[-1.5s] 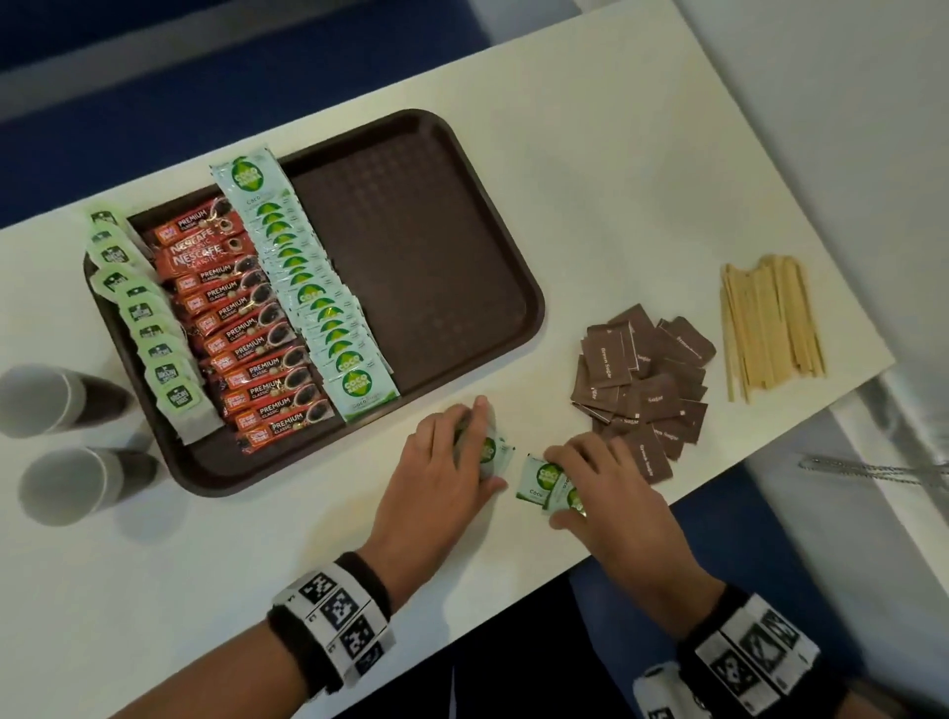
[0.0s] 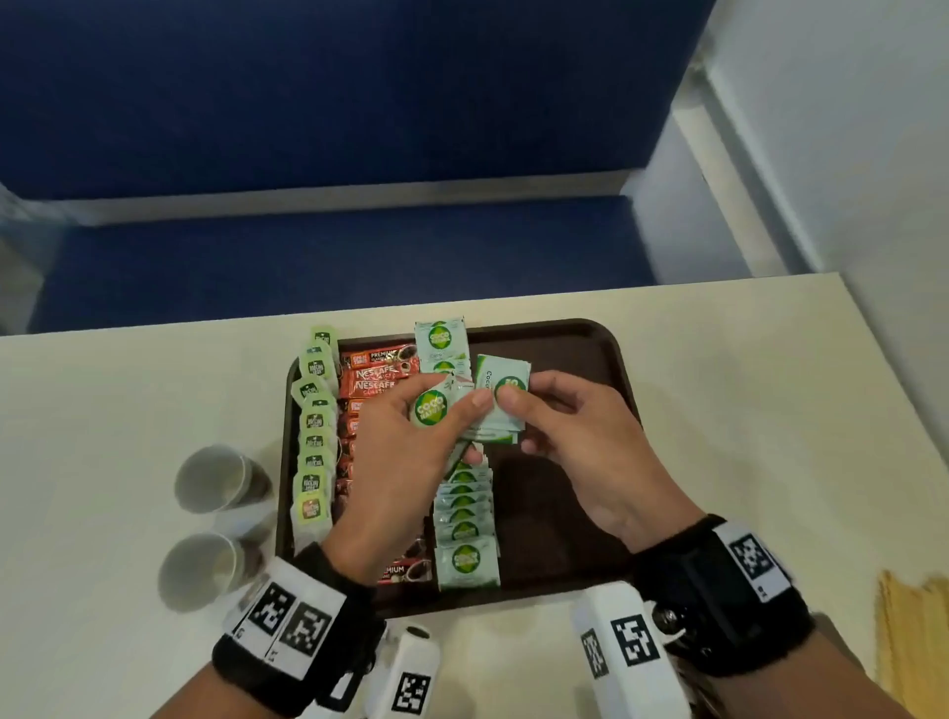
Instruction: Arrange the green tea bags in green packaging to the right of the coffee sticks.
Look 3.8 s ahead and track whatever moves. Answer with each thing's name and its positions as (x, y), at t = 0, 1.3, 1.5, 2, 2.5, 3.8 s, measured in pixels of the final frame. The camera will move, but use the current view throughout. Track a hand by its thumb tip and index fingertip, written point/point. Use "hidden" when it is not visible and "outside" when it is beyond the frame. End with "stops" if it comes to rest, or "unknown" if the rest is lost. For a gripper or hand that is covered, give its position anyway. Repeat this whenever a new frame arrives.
bunch of green tea bags: (440, 406) (380, 403) (373, 406) (374, 403) (375, 383) (359, 394)
green tea bag: (503, 391) (445, 333) (443, 343) (441, 346) (440, 336) (440, 336)
left hand: (487, 394)/(472, 376) (397, 386)/(398, 372) (390, 390)/(388, 379) (390, 384)/(385, 378) (396, 351)/(404, 354) (383, 364)/(389, 375)
right hand: (504, 393)/(502, 388) (474, 325)/(466, 334) (467, 333)/(461, 341) (465, 338)/(473, 333) (441, 360)/(443, 346) (462, 352)/(470, 334)

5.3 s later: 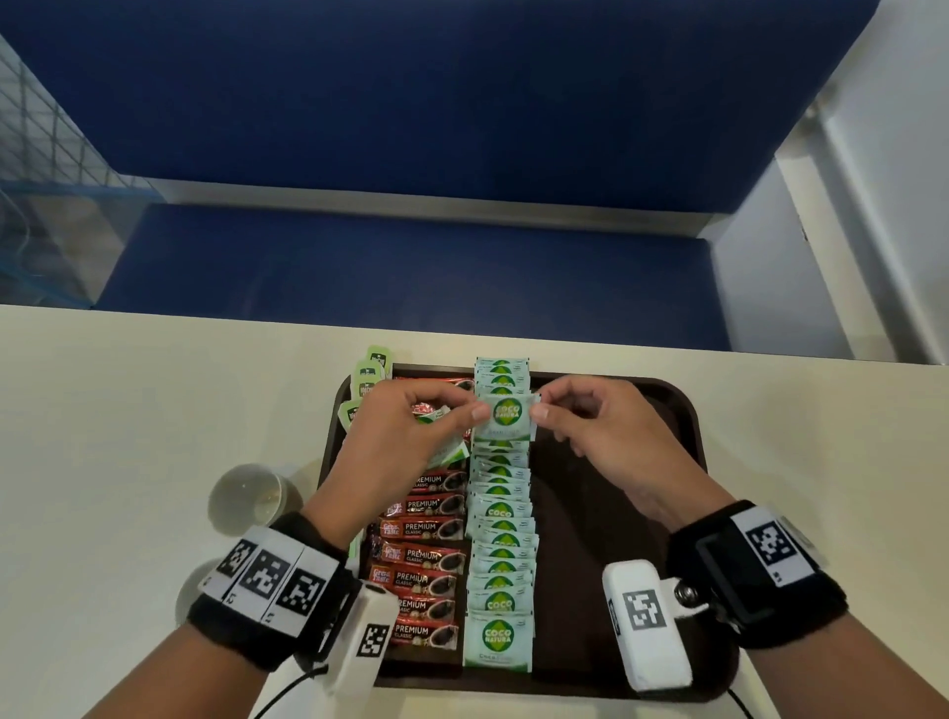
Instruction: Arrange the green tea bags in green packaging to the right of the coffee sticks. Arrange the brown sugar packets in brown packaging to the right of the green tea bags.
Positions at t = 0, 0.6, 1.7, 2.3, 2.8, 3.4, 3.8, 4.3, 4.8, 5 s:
green tea bag: hidden hidden (493, 414) (505, 428) (513, 417) (505, 418) stops
left hand: (484, 405)/(484, 406) (485, 407)/(477, 415) (489, 347)/(487, 371) (491, 403)/(490, 402) (492, 398)/(496, 396) (491, 417)/(481, 422) (490, 421)/(475, 425) (488, 421)/(471, 421) (481, 389)/(483, 393) (573, 423)/(578, 422)
right hand: (534, 405)/(534, 408) (527, 400)/(531, 406) (496, 419)/(492, 417) (532, 414)/(529, 416) (536, 401)/(536, 397) (527, 421)/(537, 404) (526, 425)/(539, 409) (524, 429)/(541, 412) (624, 442)/(619, 435) (776, 514)/(754, 506)

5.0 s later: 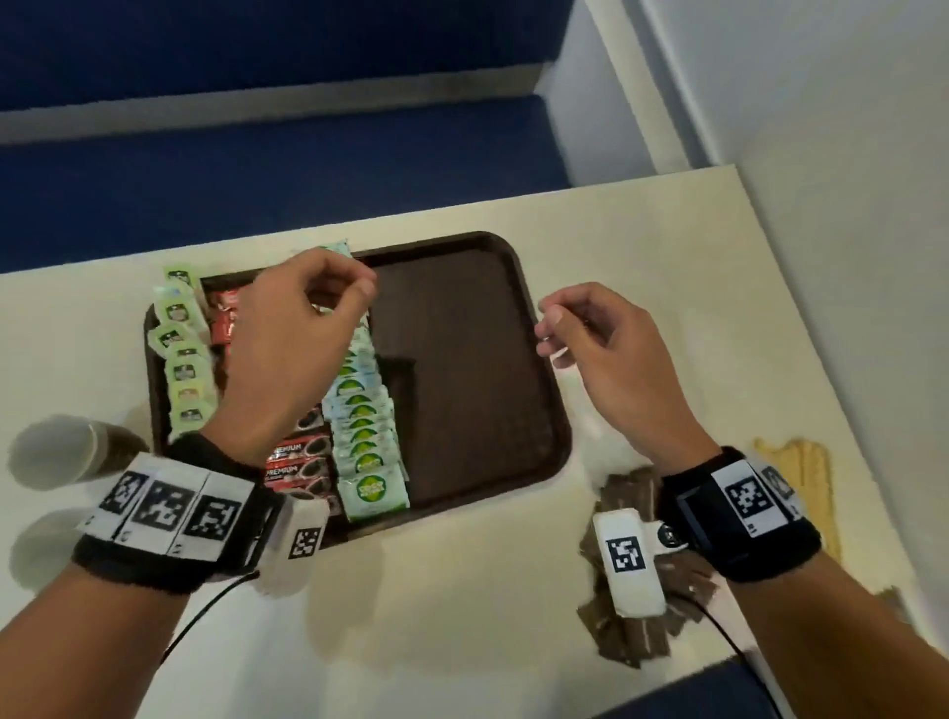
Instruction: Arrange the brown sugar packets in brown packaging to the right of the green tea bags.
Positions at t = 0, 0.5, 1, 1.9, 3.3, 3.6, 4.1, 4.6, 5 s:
bunch of brown sugar packets: (641, 571) (641, 571) (645, 566) (661, 553) (563, 429) (477, 378) (382, 375) (361, 372) (293, 391)
brown sugar packet: hidden hidden hidden hidden hidden hidden (407, 322) (393, 284) (379, 251)
left hand: (367, 275)/(374, 275) (620, 519)/(634, 517) (666, 557)/(651, 449) (698, 541)/(693, 525) (592, 383)/(572, 382) (481, 319)/(468, 327) (362, 328)/(368, 323) (349, 310)/(323, 307) (278, 330)/(264, 326)
right hand: (560, 310)/(546, 309) (755, 520)/(763, 501) (617, 646)/(741, 589) (670, 577)/(690, 553) (599, 417)/(605, 403) (510, 337)/(509, 336) (408, 319)/(411, 321) (412, 268)/(409, 266) (395, 236)/(390, 236)

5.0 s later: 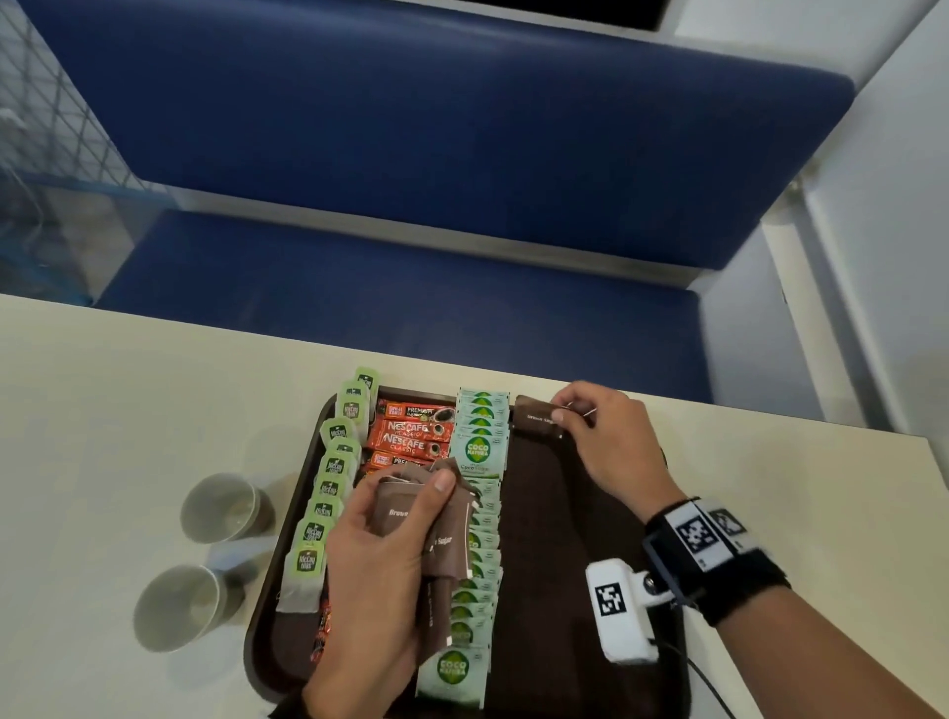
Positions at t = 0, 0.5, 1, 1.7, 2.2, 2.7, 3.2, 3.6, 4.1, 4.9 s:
bunch of brown sugar packets: (426, 534) (413, 526) (445, 512) (461, 454) (419, 452) (415, 458) (420, 461) (453, 461) (448, 459) (430, 460)
brown sugar packet: hidden hidden hidden (522, 476) (537, 423) (531, 421) (532, 424) (535, 411) stops
brown sugar packet: hidden hidden hidden hidden hidden hidden hidden hidden (518, 456) (537, 436)
left hand: (448, 485)/(432, 469) (438, 480)/(422, 465) (466, 466)/(453, 455) (493, 412)/(473, 403) (442, 416)/(428, 413) (437, 423)/(423, 416) (443, 428)/(427, 422) (483, 428)/(466, 422) (481, 431)/(466, 420) (449, 430)/(432, 420)
right hand: (557, 409)/(553, 408) (551, 406)/(554, 403) (557, 405)/(564, 397) (544, 482)/(550, 454) (558, 424)/(556, 422) (549, 417)/(551, 412) (550, 413)/(566, 399) (508, 435)/(508, 433) (539, 451)/(537, 426) (539, 443)/(573, 421)

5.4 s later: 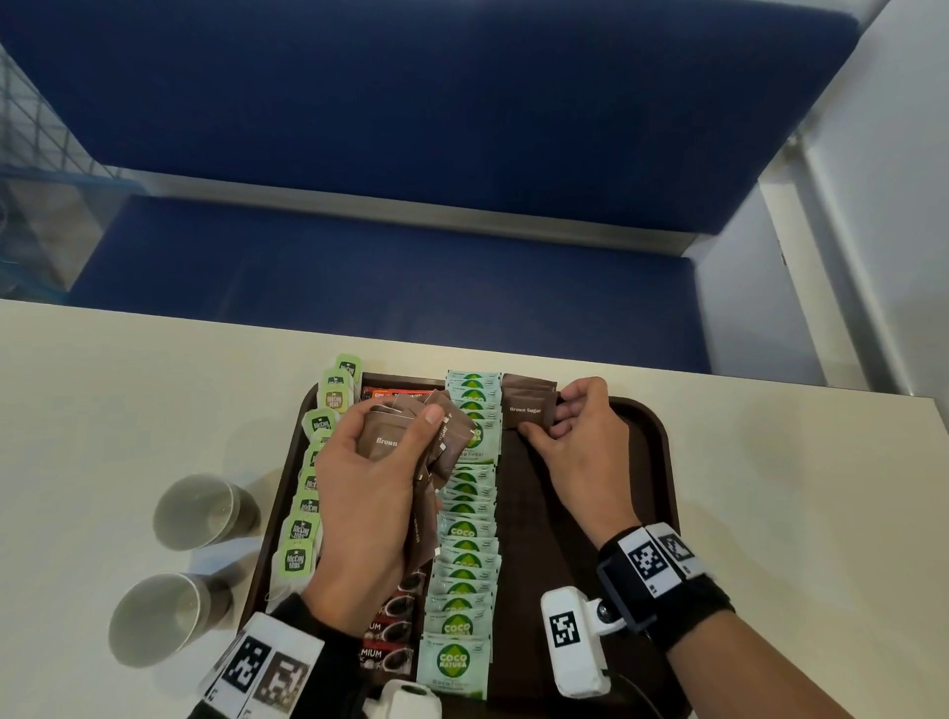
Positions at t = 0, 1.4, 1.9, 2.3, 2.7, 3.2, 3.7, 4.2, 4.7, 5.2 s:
bunch of brown sugar packets: (415, 446) (421, 440) (418, 442) (420, 440) (427, 440) (430, 440) (417, 445) (416, 445) (421, 444) (447, 452)
brown sugar packet: hidden (553, 417) (527, 420) (528, 420) (527, 421) (527, 416) (528, 410) hidden hidden hidden
brown sugar packet: hidden hidden hidden hidden hidden (508, 414) (531, 437) (528, 426) (527, 429) hidden
left hand: (434, 412)/(413, 400) (447, 405)/(423, 395) (443, 407)/(421, 398) (444, 407)/(422, 399) (450, 406)/(430, 400) (465, 408)/(445, 397) (449, 412)/(425, 401) (448, 416)/(422, 401) (454, 413)/(434, 405) (491, 424)/(475, 400)
right hand: (523, 423)/(563, 397) (557, 431)/(564, 426) (539, 430)/(567, 416) (541, 430)/(567, 420) (550, 416)/(574, 411) (534, 420)/(535, 412) (545, 444)/(554, 444) (541, 429)/(556, 431) (546, 424)/(567, 420) (535, 416)/(529, 404)

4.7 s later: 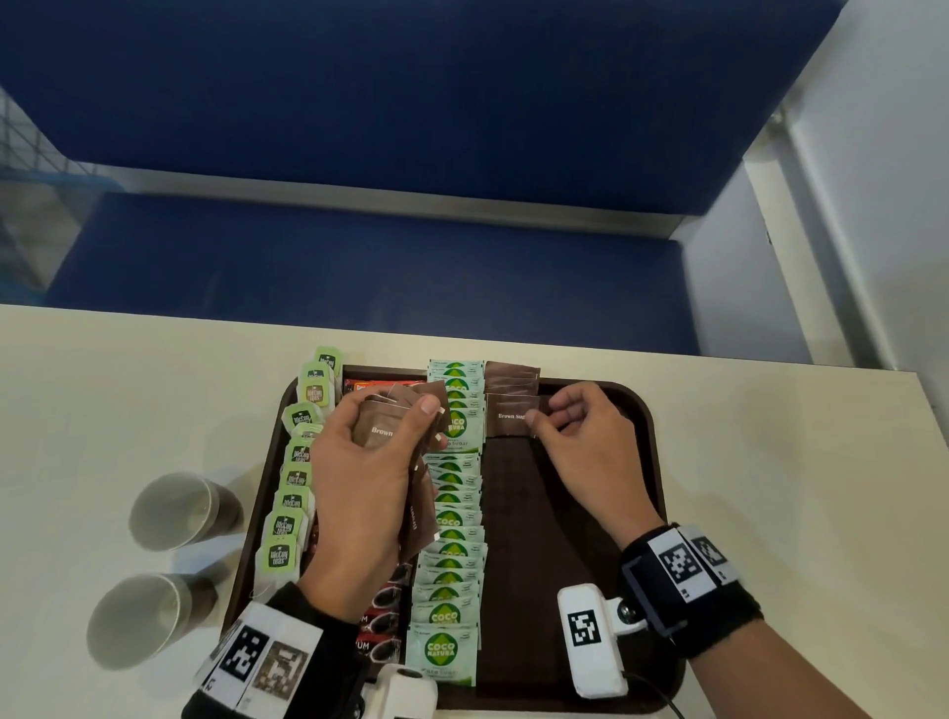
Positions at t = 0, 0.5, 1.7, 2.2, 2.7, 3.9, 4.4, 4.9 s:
bunch of brown sugar packets: (400, 434) (427, 441) (407, 435) (411, 436) (410, 437) (437, 453) (422, 451) (421, 449)
brown sugar packet: hidden (486, 401) (511, 426) (512, 425) (512, 425) hidden hidden hidden
left hand: (433, 402)/(413, 395) (471, 411)/(454, 388) (446, 397)/(426, 381) (450, 403)/(432, 386) (446, 402)/(433, 391) (478, 433)/(477, 405) (460, 422)/(451, 398) (459, 423)/(450, 398)
right hand: (530, 410)/(551, 406) (515, 402)/(510, 390) (526, 417)/(549, 406) (502, 446)/(535, 412) (505, 441)/(544, 412) (531, 430)/(529, 432) (533, 434)/(545, 434) (509, 449)/(550, 418)

